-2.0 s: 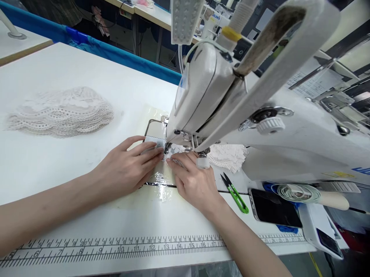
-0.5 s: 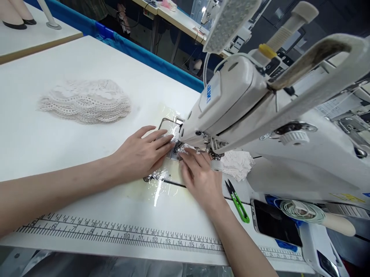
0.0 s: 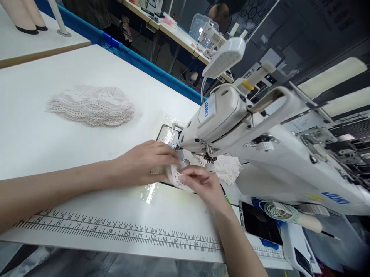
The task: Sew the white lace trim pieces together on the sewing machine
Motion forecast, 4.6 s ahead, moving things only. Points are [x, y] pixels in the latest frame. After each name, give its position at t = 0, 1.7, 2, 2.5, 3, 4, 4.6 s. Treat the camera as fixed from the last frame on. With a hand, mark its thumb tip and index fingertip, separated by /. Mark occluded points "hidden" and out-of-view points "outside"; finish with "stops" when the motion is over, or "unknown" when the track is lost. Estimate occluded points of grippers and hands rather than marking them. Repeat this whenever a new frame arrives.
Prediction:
white lace piece: [180, 176] [67, 156] [93, 84] [100, 96] stops
white lace piece: hidden hidden hidden hidden [220, 164] [145, 217] [154, 196]
left hand: [168, 172]/[175, 166] [64, 128]/[62, 135] [95, 65]/[96, 75] [88, 68]/[94, 70] [150, 166]/[149, 160] [157, 186]/[147, 186] [152, 168]/[144, 179]
right hand: [179, 170]/[177, 173] [107, 142]/[102, 139] [121, 94]/[117, 85] [139, 117]/[128, 103] [209, 169]/[205, 167] [151, 204]/[150, 198] [171, 178]/[166, 175]

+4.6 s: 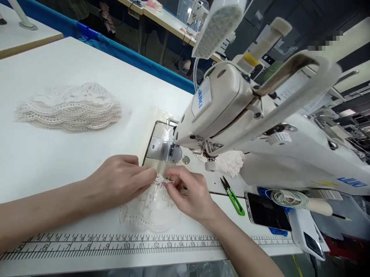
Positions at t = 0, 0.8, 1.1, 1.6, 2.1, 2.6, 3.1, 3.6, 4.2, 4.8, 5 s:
white lace piece: [151, 204] [151, 207] [152, 208] [152, 208] [151, 208] [149, 216] [161, 197] [168, 193] [169, 181] [172, 179] [172, 178]
left hand: [147, 172]/[139, 186] [146, 175]/[138, 188] [146, 176]/[138, 190] [145, 175]/[137, 190] [144, 175]/[137, 191] [146, 183]/[162, 188] [158, 172]/[161, 165] [160, 186]/[166, 173] [165, 173]/[172, 163] [167, 170]/[172, 160] [168, 171]/[174, 161]
right hand: [169, 181]/[163, 178] [170, 184]/[160, 182] [171, 185]/[159, 185] [171, 182]/[164, 182] [171, 184]/[160, 183] [164, 203]/[164, 210] [168, 169]/[164, 171] [170, 164]/[165, 163] [173, 170]/[175, 158] [175, 166]/[177, 154] [177, 167]/[176, 156]

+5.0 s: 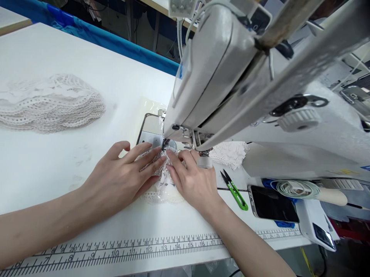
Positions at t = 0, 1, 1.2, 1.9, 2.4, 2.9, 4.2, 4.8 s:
white lace piece: [165, 175] [162, 168] [162, 164] [165, 158] [163, 164] [165, 161] [166, 151] [163, 150]
left hand: [158, 169]/[166, 157] [150, 188]/[153, 177] [141, 172]/[147, 180] [164, 159]/[138, 171] [146, 181]/[163, 178] [148, 174]/[162, 170] [158, 152]/[158, 158] [156, 174]/[163, 162]
right hand: [170, 163]/[169, 151] [162, 186]/[167, 177] [172, 178]/[171, 183] [174, 162]/[165, 158] [174, 176]/[164, 176] [177, 170]/[165, 170] [172, 152]/[167, 154] [170, 165]/[163, 165]

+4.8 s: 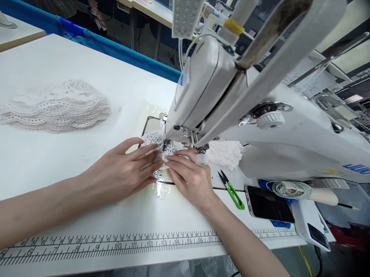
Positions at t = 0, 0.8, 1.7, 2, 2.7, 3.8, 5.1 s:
white lace piece: [164, 150] [163, 146] [162, 139] [163, 136] [157, 172] [164, 165] [162, 152]
left hand: [157, 172]/[164, 161] [156, 168]/[161, 159] [157, 160]/[163, 153] [156, 156]/[163, 148] [155, 165]/[162, 160] [160, 172]/[164, 156] [150, 164]/[157, 165]
right hand: [170, 164]/[163, 164] [168, 164]/[166, 157] [169, 158]/[167, 153] [169, 158]/[167, 151] [170, 167]/[161, 164] [172, 162]/[170, 149] [169, 166]/[165, 168]

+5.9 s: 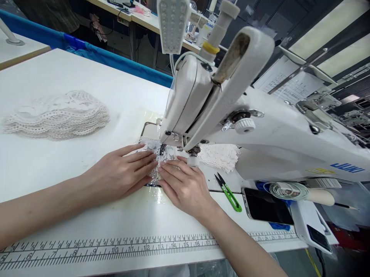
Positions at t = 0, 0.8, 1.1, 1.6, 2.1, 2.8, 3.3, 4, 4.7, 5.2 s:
white lace piece: [160, 155] [159, 154] [159, 152] [158, 147] [157, 144] [154, 135] [140, 201] [150, 201] [157, 201] [153, 208]
left hand: [151, 174]/[157, 164] [152, 175]/[160, 169] [152, 176]/[159, 170] [153, 173]/[158, 164] [153, 172]/[157, 163] [154, 160]/[158, 146] [148, 160]/[136, 158] [151, 168]/[151, 172] [155, 174]/[148, 176] [146, 171]/[142, 182]
right hand: [159, 178]/[158, 170] [164, 171]/[161, 170] [164, 173]/[162, 171] [165, 170]/[161, 166] [165, 169]/[161, 163] [170, 163]/[168, 163] [173, 178]/[163, 194] [160, 176]/[155, 161] [160, 175]/[159, 172] [167, 181]/[159, 178]

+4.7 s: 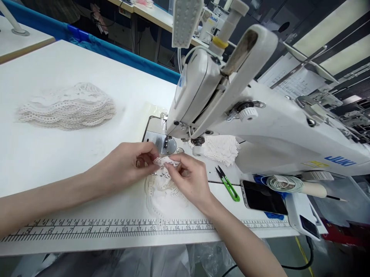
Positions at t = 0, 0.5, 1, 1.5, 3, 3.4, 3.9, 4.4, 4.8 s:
white lace piece: [163, 187] [160, 192] [161, 192] [161, 193] [168, 180] [168, 167] [170, 163] [170, 160] [171, 159]
left hand: [161, 162]/[155, 165] [154, 160]/[150, 170] [154, 161]/[150, 170] [155, 162]/[153, 169] [160, 168]/[167, 166] [160, 165]/[168, 158] [161, 165]/[168, 157] [163, 164]/[165, 155] [163, 163]/[166, 154]
right hand: [166, 164]/[165, 162] [173, 170]/[166, 166] [172, 170]/[167, 168] [173, 167]/[166, 169] [171, 158]/[168, 157] [170, 157]/[170, 148] [172, 153]/[170, 146] [173, 153]/[170, 145] [176, 150]/[172, 142]

